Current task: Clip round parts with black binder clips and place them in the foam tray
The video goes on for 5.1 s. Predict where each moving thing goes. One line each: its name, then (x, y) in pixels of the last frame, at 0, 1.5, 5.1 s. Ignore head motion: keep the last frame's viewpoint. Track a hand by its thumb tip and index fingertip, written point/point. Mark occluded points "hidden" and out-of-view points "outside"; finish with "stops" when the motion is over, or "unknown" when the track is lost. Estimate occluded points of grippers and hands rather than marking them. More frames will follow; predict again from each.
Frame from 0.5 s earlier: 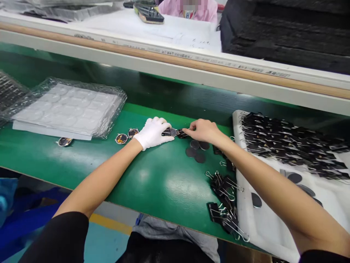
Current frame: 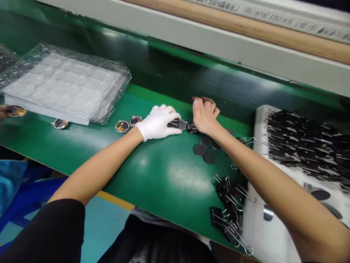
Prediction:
black binder clip: (174, 123) (181, 127) hidden
round silver-rimmed part with orange marking: (136, 121) (136, 121) (158, 122)
left hand: (180, 131)/(179, 121) (187, 134)/(187, 120) (154, 129)/(153, 120)

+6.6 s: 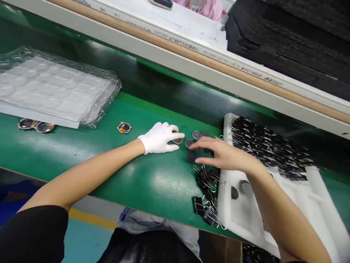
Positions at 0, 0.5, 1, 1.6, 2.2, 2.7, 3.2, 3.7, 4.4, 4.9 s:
round silver-rimmed part with orange marking: (177, 140) (169, 140) (162, 134) (165, 133) (168, 133) (168, 132) (172, 140) (171, 138) (164, 131) (165, 130)
dark round disc: (177, 139) (169, 139) (162, 134) (164, 132) (168, 133) (168, 132) (172, 139) (171, 137) (164, 130) (165, 129)
black binder clip: hidden (198, 140) (173, 132) (173, 134) (175, 134) (174, 132) (174, 134) (163, 135) (157, 129) (158, 128)
black binder clip: hidden hidden hidden hidden hidden hidden (205, 182) (199, 172) (174, 130) (173, 131)
left hand: (178, 147)/(183, 135) (173, 148)/(174, 137) (166, 140)/(162, 131) (169, 138)/(162, 129) (172, 139)/(166, 130) (173, 139)/(167, 131) (172, 148)/(176, 132) (168, 143)/(166, 131) (162, 135)/(161, 126) (163, 135)/(161, 125)
right hand: (193, 159)/(187, 150) (203, 140)/(207, 143) (177, 122)/(185, 131) (175, 109)/(173, 107) (177, 111)/(175, 113) (177, 109)/(174, 112) (220, 180)/(215, 174) (214, 171)/(204, 171) (180, 114)/(175, 110) (173, 105)/(170, 107)

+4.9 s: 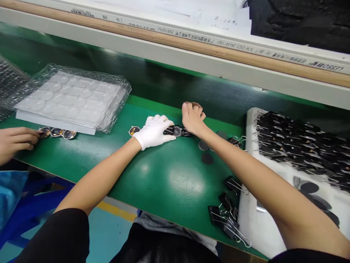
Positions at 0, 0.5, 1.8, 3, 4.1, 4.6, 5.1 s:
round silver-rimmed part with orange marking: (177, 131) (180, 130) (178, 134) (192, 150) outside outside outside
black binder clip: (170, 130) (172, 129) (174, 134) (185, 146) outside outside outside
black binder clip: (185, 132) (187, 132) (181, 134) (197, 153) outside outside outside
left hand: (174, 137)/(173, 127) (177, 134)/(177, 124) (177, 120)/(172, 131) (189, 157)/(190, 148) (196, 144)/(193, 138) (195, 142)/(193, 136) (191, 142)/(190, 138)
right hand: (184, 105)/(182, 106) (191, 106)/(186, 107) (185, 137)/(185, 127) (195, 163)/(193, 161) outside outside outside

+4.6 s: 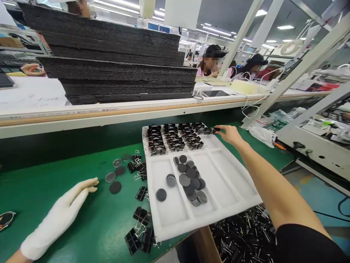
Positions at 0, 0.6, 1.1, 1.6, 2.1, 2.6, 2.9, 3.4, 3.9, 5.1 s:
round silver-rimmed part with orange marking: (5, 220) (5, 220) (5, 220) (46, 205) (77, 194) (78, 198) (79, 198) (78, 198) (79, 197) (83, 198)
dark round disc: hidden hidden hidden hidden (178, 170) (78, 198) (77, 198) (75, 198) (76, 197) (80, 197)
black binder clip: hidden hidden hidden hidden hidden hidden hidden hidden (113, 153) (95, 189)
left hand: (89, 187)/(96, 180) (90, 189)/(98, 182) (90, 192)/(98, 183) (28, 226)/(37, 208) (81, 199)/(81, 174) (83, 205)/(79, 180) (85, 206)/(84, 181) (81, 200)/(78, 199) (81, 203)/(78, 192) (85, 199)/(75, 198)
right hand: (217, 131)/(214, 128) (211, 133)/(208, 131) (210, 137)/(212, 125) (186, 196)/(175, 177) (177, 175)/(174, 175) (78, 197)/(82, 193) (78, 198)/(84, 186) (131, 153)/(132, 151) (117, 149)/(119, 152) (81, 168)/(89, 162)

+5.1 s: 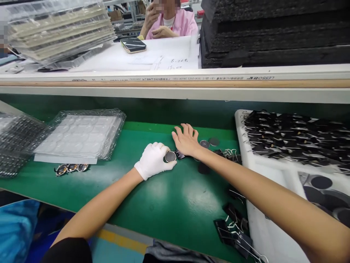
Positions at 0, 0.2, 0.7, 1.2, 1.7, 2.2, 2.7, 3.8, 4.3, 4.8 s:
round silver-rimmed part with orange marking: (170, 157) (172, 157) (173, 157) (172, 155) (168, 152) (168, 151) (169, 150) (171, 151) (170, 152) (179, 163)
black binder clip: (180, 155) (181, 154) (181, 154) (180, 152) (170, 152) (160, 151) (162, 150) (166, 151) (166, 152) (174, 162)
black binder clip: hidden hidden hidden hidden (219, 152) (180, 150) (176, 151) (176, 151) (174, 150) (184, 163)
left hand: (174, 160)/(166, 155) (175, 160)/(168, 156) (178, 160)/(172, 156) (178, 159)/(170, 155) (172, 163)/(168, 145) (165, 157)/(162, 148) (165, 155)/(161, 147) (170, 156)/(168, 147) (131, 155)/(124, 158) unknown
right hand: (174, 133)/(175, 128) (176, 132)/(177, 126) (178, 131)/(178, 127) (186, 121)/(183, 121) (219, 148)/(223, 151) (181, 145)/(186, 149) (159, 132)/(166, 143) (172, 127)/(171, 127) (172, 155)/(173, 149) (180, 170)/(185, 166)

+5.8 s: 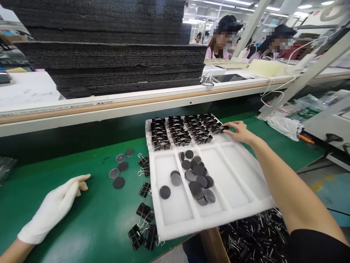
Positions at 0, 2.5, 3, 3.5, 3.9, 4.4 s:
bunch of round silver-rimmed parts: hidden outside outside (73, 200) (78, 192) (78, 192)
left hand: (80, 183)/(89, 178) outside (17, 262)/outside (83, 201)/(73, 184) (91, 197)/(94, 184) (91, 196)/(94, 186)

